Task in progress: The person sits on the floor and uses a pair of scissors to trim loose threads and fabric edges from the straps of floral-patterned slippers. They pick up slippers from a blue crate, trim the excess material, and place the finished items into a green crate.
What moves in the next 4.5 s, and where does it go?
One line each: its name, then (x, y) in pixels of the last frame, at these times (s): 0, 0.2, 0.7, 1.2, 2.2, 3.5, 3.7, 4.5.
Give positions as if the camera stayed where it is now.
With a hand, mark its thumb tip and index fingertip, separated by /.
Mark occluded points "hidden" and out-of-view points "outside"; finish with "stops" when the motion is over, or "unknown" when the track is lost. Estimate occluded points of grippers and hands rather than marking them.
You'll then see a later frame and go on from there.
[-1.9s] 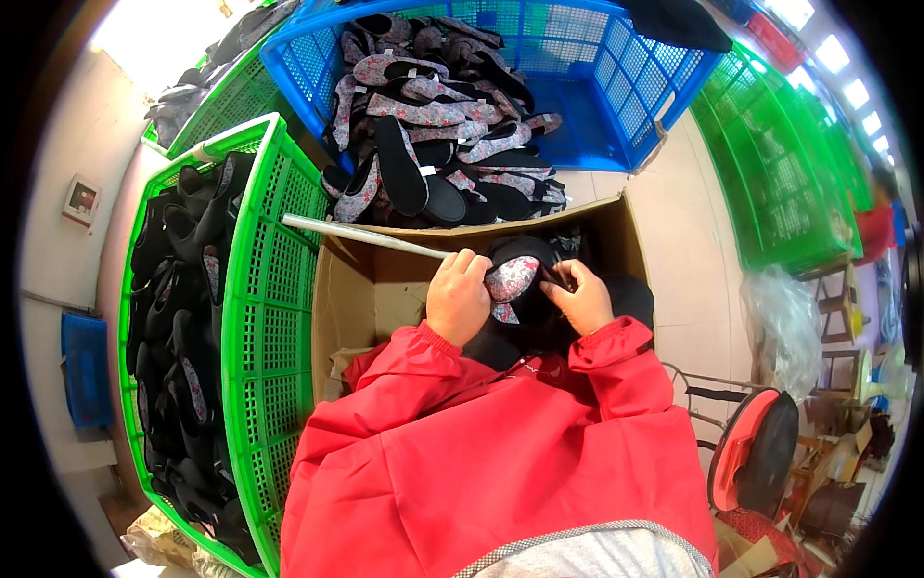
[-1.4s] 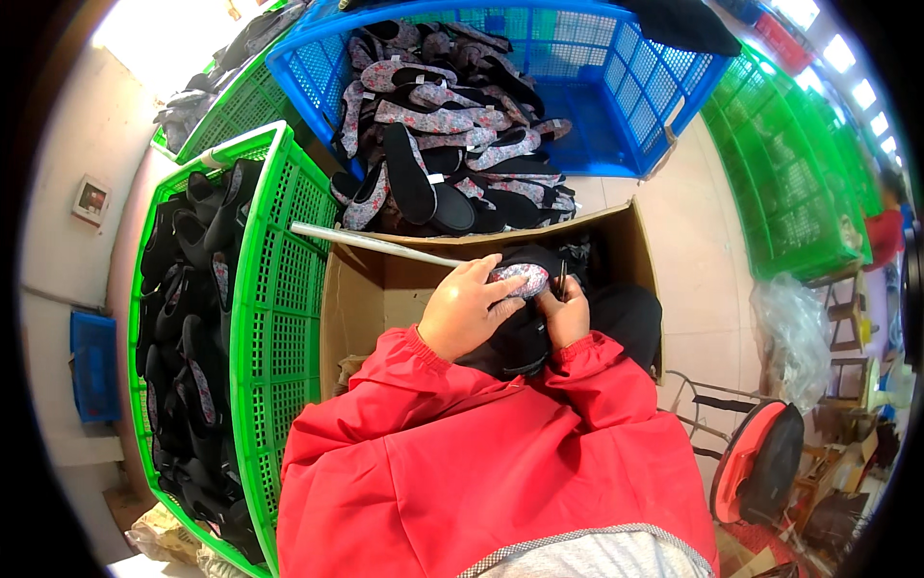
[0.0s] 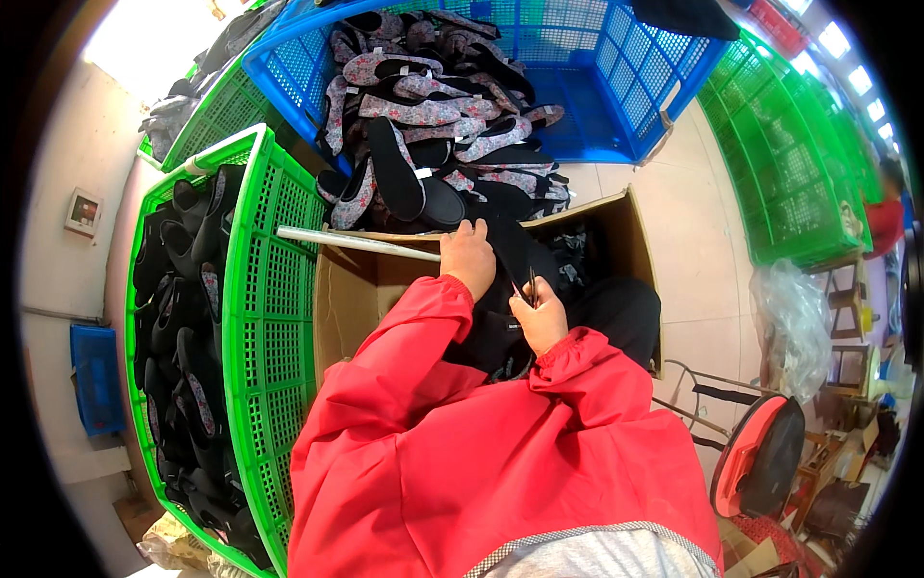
black slipper with floral lining: (508, 263) (509, 262) (506, 292) (505, 316) (554, 316) (476, 333) (479, 327) (462, 296)
small thread scissors: (530, 290) (531, 296) (565, 295) (553, 308) hidden (537, 328) (559, 315) (563, 304)
left hand: (482, 257)/(480, 250) (481, 263)/(483, 252) (444, 260)/(444, 237) (428, 266)/(435, 253) (432, 282)/(429, 265) (414, 262)/(427, 268) (413, 267)/(419, 269) (382, 274)/(380, 251)
right hand: (513, 298)/(522, 301) (516, 302)/(526, 307) (540, 311)/(547, 299) (537, 331)/(535, 310) (537, 328)/(529, 318) (515, 332)/(511, 320) (527, 314)/(530, 309) (559, 300)/(541, 303)

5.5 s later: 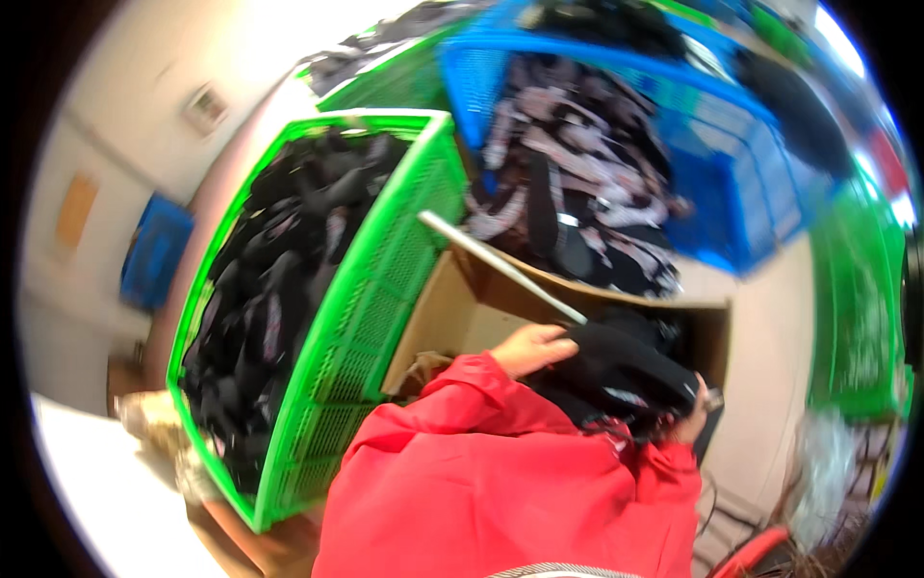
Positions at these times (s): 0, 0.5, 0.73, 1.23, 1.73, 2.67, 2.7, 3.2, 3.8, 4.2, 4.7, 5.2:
black slipper with floral lining: (630, 370) (580, 297) (358, 169) hidden hidden hidden hidden hidden hidden hidden hidden hidden
floral-patterned slipper: hidden hidden hidden hidden hidden (641, 285) (639, 302) (618, 369) (617, 367) (615, 367) (596, 365) (571, 389)
small thread scissors: (712, 400) (668, 389) (661, 390) (669, 392) (663, 391) (670, 381) (672, 383) (658, 398) (661, 392) (660, 391) (669, 394) (659, 389)
left hand: (571, 345)/(576, 341) (512, 296)/(526, 305) (362, 234)/(371, 223) (504, 269)/(510, 261) (569, 214)/(570, 187) (639, 277)/(633, 269) (636, 294)/(631, 285) (609, 370)/(602, 363) (612, 364)/(607, 357) (611, 362)/(608, 353) (571, 354)/(574, 362) (543, 385)/(541, 387)
right hand: (704, 386)/(693, 372) (683, 377)/(671, 371) (677, 374)/(666, 369) (661, 382)/(657, 376) (650, 385)/(650, 377) (653, 373)/(649, 373) (654, 374)/(650, 374) (639, 391)/(636, 391) (638, 387)/(636, 387) (639, 386)/(636, 385) (655, 385)/(649, 382) (648, 381)/(640, 381)

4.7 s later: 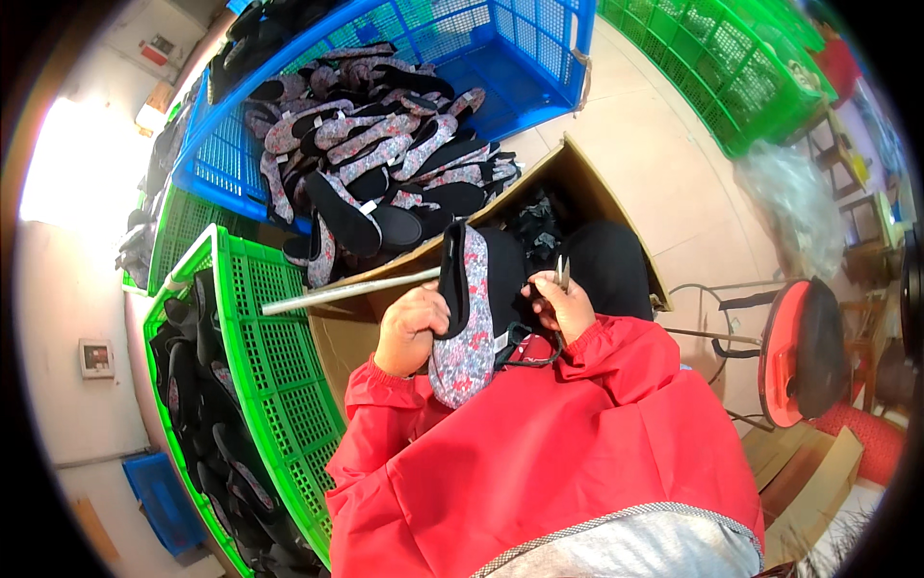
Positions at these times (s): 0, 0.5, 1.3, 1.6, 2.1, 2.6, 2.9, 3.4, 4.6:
floral-patterned slipper: (463, 315) (462, 352) (481, 365) stops
small thread scissors: (563, 275) (546, 280) (563, 283) (562, 280) (563, 270) (546, 300) (542, 301) (534, 301) (528, 298)
left hand: (435, 325)/(439, 332) (436, 369)/(430, 375) (507, 281)/(506, 277) (512, 294)/(512, 297) (520, 297)/(517, 299) (518, 288)/(522, 296) (517, 285)/(521, 291) stops
right hand: (541, 279)/(536, 279) (528, 283)/(523, 288) (531, 290)/(538, 294) (535, 282)/(539, 287) (564, 271)/(553, 275) (557, 304)/(545, 305) (553, 303)/(543, 311) (542, 300)/(536, 312) (533, 296)/(532, 312)

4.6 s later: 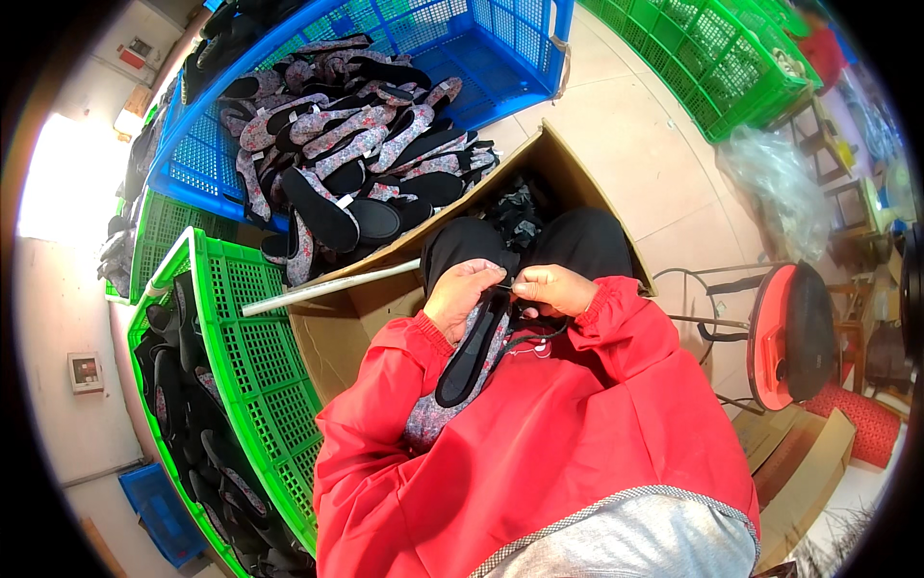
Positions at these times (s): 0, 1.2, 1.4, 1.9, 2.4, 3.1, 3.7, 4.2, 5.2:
floral-patterned slipper: (462, 361) (457, 362) (457, 362) (464, 357) (468, 357) (467, 356) (468, 354) (466, 356) (544, 354)
small thread scissors: (510, 288) (529, 282) (529, 279) (521, 281) (514, 295) (506, 299) (520, 289) (555, 255) (719, 178)
left hand: (499, 271)/(501, 275) (500, 246)/(503, 235) (477, 260)/(482, 251) (483, 305)/(507, 284) (484, 298)/(495, 286) (480, 297)/(492, 284) (483, 298)/(491, 275) (478, 298)/(478, 285) (541, 333)/(559, 315)
right hand: (514, 285)/(513, 302) (538, 278)/(528, 291) (540, 278)/(529, 291) (531, 277)/(517, 287) (520, 294)/(510, 290) (511, 308)/(507, 301) (528, 282)/(517, 281) (558, 259)/(547, 255) (699, 163)/(686, 146)

